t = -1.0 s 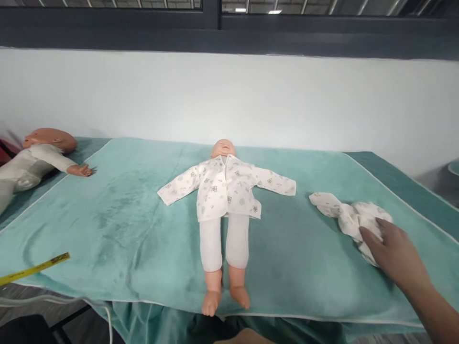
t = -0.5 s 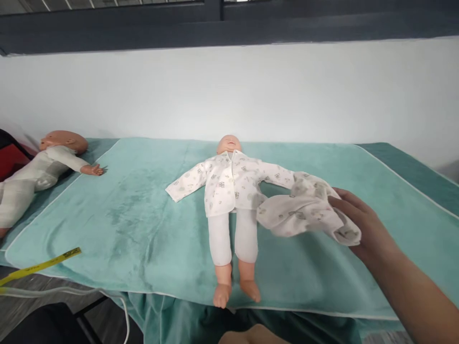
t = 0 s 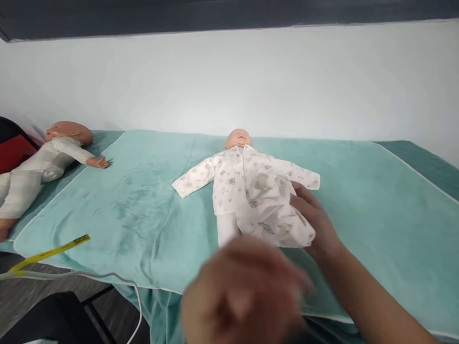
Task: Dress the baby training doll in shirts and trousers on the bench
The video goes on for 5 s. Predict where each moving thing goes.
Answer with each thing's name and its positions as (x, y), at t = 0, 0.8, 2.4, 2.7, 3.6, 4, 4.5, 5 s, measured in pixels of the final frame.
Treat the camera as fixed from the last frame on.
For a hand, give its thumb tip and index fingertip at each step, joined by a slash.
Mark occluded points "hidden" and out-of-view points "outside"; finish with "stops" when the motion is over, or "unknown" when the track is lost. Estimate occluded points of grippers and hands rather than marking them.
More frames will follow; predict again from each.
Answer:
white patterned baby trousers: (276, 212) (251, 188) (261, 206) (259, 239) (240, 223) (269, 265) (268, 329) (246, 266)
left hand: (292, 284)/(288, 243) (233, 185)/(232, 176) (252, 135)/(251, 135) (261, 168)/(255, 167) (242, 173)/(241, 163) (267, 256)/(267, 231) (255, 318)/(267, 281) (257, 229)/(256, 222)
right hand: (283, 194)/(278, 189) (295, 177)/(300, 158) (311, 153)/(281, 175) (280, 144)/(249, 169) (254, 187)/(240, 190) (279, 216)/(252, 212) (276, 297)/(265, 280) (274, 244)/(266, 237)

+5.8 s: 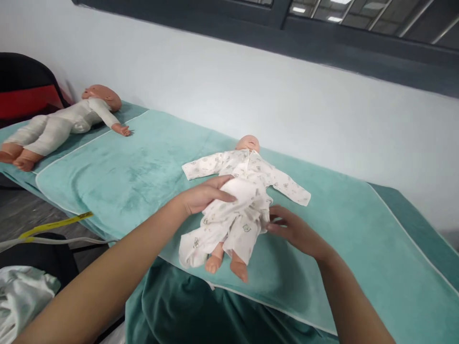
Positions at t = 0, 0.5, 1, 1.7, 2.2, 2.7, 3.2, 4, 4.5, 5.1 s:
white patterned baby trousers: (231, 220) (238, 220) (233, 226) (223, 234) (206, 263) (214, 237) (219, 228) (225, 229) (223, 237) (229, 223)
white patterned baby shirt: (247, 167) (247, 167) (247, 167) (247, 167) (247, 167) (247, 167) (247, 167) (270, 192) (280, 172) (280, 172)
left hand: (238, 197)/(241, 185) (244, 211)/(246, 207) (245, 205)/(248, 197) (222, 208)/(221, 198) (192, 255)/(192, 246) (213, 208)/(208, 208) (209, 183)/(211, 189) (178, 175)/(177, 174) (211, 214)/(218, 209) (220, 185)/(220, 185)
right hand: (268, 221)/(261, 213) (266, 182)/(254, 178) (253, 188)/(241, 185) (223, 217)/(219, 212) (218, 234)/(223, 233) (222, 232)/(221, 224) (240, 208)/(240, 205) (309, 221)/(309, 226) (247, 226)/(247, 225) (256, 198)/(262, 204)

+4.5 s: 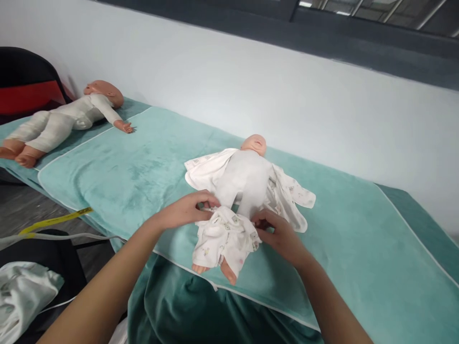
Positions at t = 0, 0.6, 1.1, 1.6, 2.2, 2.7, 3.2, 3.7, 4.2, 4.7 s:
white patterned baby trousers: (226, 239) (232, 225) (238, 218) (241, 222) (240, 215) stops
baby training doll: (245, 183) (245, 183) (245, 172) (249, 171) (249, 166) (264, 167) (268, 162) (277, 162) (269, 163) (252, 155)
left hand: (215, 216)/(221, 211) (224, 186)/(224, 186) (220, 182)/(220, 190) (223, 199)/(224, 194) (226, 186)/(221, 183) (236, 179)/(237, 176) (255, 172)/(240, 185) (249, 178)/(242, 176) (245, 169)/(247, 159) (241, 159)/(239, 160)
right hand: (251, 229)/(252, 228) (261, 200)/(267, 206) (266, 193)/(268, 195) (267, 203)/(267, 197) (266, 195)/(273, 196) (273, 194)/(271, 191) (274, 178)/(269, 183) (287, 181)/(282, 187) (270, 184)/(273, 190) (267, 167)/(270, 173)

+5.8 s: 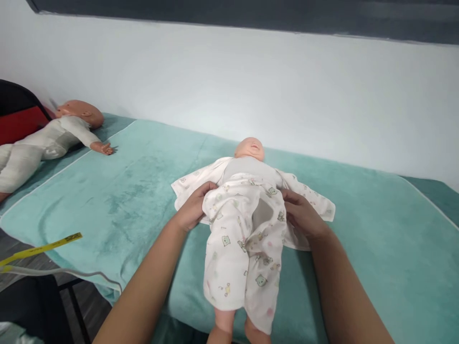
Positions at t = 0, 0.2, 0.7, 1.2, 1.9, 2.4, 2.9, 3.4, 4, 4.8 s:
white patterned baby trousers: (245, 247) (249, 244) (249, 242) (247, 241) (246, 231) (244, 235) (245, 235) (244, 237) (243, 230) (244, 243)
baby training doll: (247, 179) (249, 176) (249, 176) (248, 179) (245, 181) (245, 182) (245, 183) (245, 193) stops
left hand: (221, 201)/(216, 198) (224, 194)/(216, 193) (226, 197)/(221, 190) (221, 195)/(221, 187) (220, 168)/(218, 177) (222, 174)/(225, 169) (223, 167)/(224, 170) (205, 201)/(215, 193) (203, 305)/(210, 299) outside/(257, 327)
right hand: (274, 206)/(277, 205) (272, 201)/(279, 196) (271, 202)/(276, 193) (276, 190)/(274, 188) (268, 167)/(268, 174) (264, 173)/(266, 178) (263, 162)/(268, 171) (280, 231)/(278, 222) (238, 317)/(226, 318) outside

